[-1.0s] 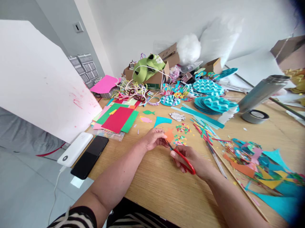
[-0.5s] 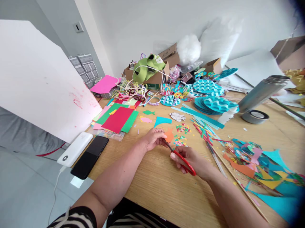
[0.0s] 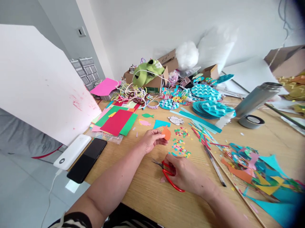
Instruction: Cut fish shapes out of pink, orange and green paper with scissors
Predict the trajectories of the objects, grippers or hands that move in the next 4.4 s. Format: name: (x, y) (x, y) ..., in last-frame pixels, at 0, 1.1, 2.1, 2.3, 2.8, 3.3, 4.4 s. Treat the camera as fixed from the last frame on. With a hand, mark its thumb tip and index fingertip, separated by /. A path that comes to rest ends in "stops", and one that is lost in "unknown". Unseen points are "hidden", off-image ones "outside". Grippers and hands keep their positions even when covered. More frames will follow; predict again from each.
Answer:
red-handled scissors: (168, 172) (161, 179) (159, 177) (158, 178) (157, 180) (155, 180) hidden
orange paper fish: (165, 134) (163, 131) (145, 126) (146, 128) (149, 127) (147, 128) (145, 127)
left hand: (167, 136)/(163, 137) (166, 136)/(162, 133) (141, 129)/(145, 122) (141, 129)/(146, 122) (146, 130)/(150, 125) (146, 126)/(148, 122) (131, 114)/(123, 112)
right hand: (162, 177)/(168, 171) (164, 181)/(161, 176) (161, 180)/(160, 176) (161, 180)/(160, 177) (164, 182)/(160, 180) (163, 180)/(158, 177) (131, 102)/(132, 104)

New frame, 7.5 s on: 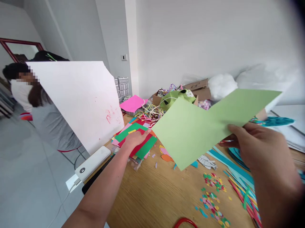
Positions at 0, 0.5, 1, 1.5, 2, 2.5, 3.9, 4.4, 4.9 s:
red-handled scissors: (185, 222) (185, 222) (185, 222) outside outside outside hidden hidden outside
light green paper sheet: (200, 127) (193, 151) (164, 145) (152, 168) (162, 183) (157, 192) (156, 193) (157, 189) (157, 189)
left hand: (150, 131)/(144, 139) (177, 161)/(174, 152) (151, 163)/(150, 152) (134, 175)/(138, 164) (146, 186)/(150, 177) (144, 194)/(145, 186) outside outside outside
right hand: (227, 128)/(222, 129) (234, 185)/(235, 184) outside outside unknown

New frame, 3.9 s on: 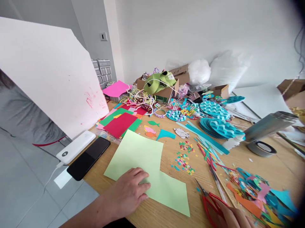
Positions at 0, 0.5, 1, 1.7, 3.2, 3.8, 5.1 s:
left hand: (147, 196)/(148, 191) (145, 198)/(145, 195) (148, 194)/(147, 191) (160, 186)/(154, 184) (159, 182)/(153, 183) (159, 183)/(154, 183) (159, 179)/(155, 184)

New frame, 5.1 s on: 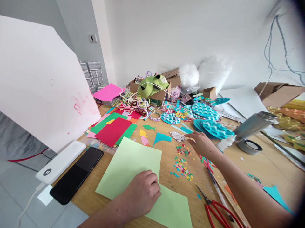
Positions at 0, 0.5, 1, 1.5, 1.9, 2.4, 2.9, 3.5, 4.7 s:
light green paper sheet: (137, 168) (137, 168) (137, 168) (137, 168) (136, 168) (133, 175) stops
left hand: (159, 190)/(155, 196) (160, 190)/(157, 195) (161, 190)/(157, 195) (160, 190)/(155, 195) (160, 190)/(155, 195) (159, 189)/(159, 186) (156, 187)/(159, 163) (152, 186)/(157, 180) (152, 186)/(157, 180)
right hand: (188, 139)/(184, 137) (178, 139)/(179, 136) (178, 139)/(178, 134) (166, 143)/(166, 141) (153, 156)/(156, 152) (162, 174)/(155, 177) (167, 175)/(161, 179) (172, 155)/(167, 153) (156, 144)/(147, 142)

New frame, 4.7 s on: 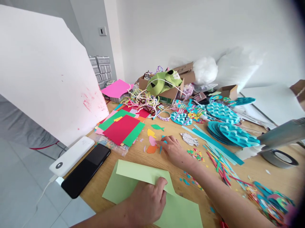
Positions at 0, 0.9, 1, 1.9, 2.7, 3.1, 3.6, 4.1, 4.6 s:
wide white fish template: (189, 139) (189, 139) (189, 139) (189, 139) (186, 136) (190, 132) (188, 130) (178, 129) (176, 127)
right hand: (165, 147)/(155, 143) (164, 149)/(149, 146) (163, 147)/(150, 145) (179, 128)/(177, 124) (187, 138)/(186, 134) (189, 133)/(190, 133) (190, 132)/(191, 133) (177, 129)/(180, 131) (175, 127)/(175, 129)

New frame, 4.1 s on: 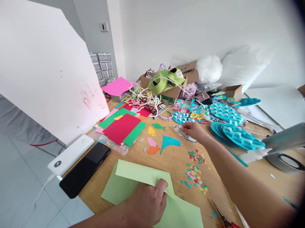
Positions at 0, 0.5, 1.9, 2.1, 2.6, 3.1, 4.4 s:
wide white fish template: (180, 130) (178, 127) (175, 127) (176, 128) (196, 158) (212, 206) outside
left hand: (160, 195)/(165, 190) (161, 196)/(165, 190) (161, 196)/(166, 189) (161, 196)/(166, 190) (162, 195)/(167, 186) (164, 193)/(172, 173) (172, 224)/(173, 214)
right hand: (179, 129)/(182, 131) (176, 127)/(176, 129) (176, 125)/(172, 125) (178, 126)/(173, 126) (194, 153)/(189, 153) (213, 198)/(201, 192) outside

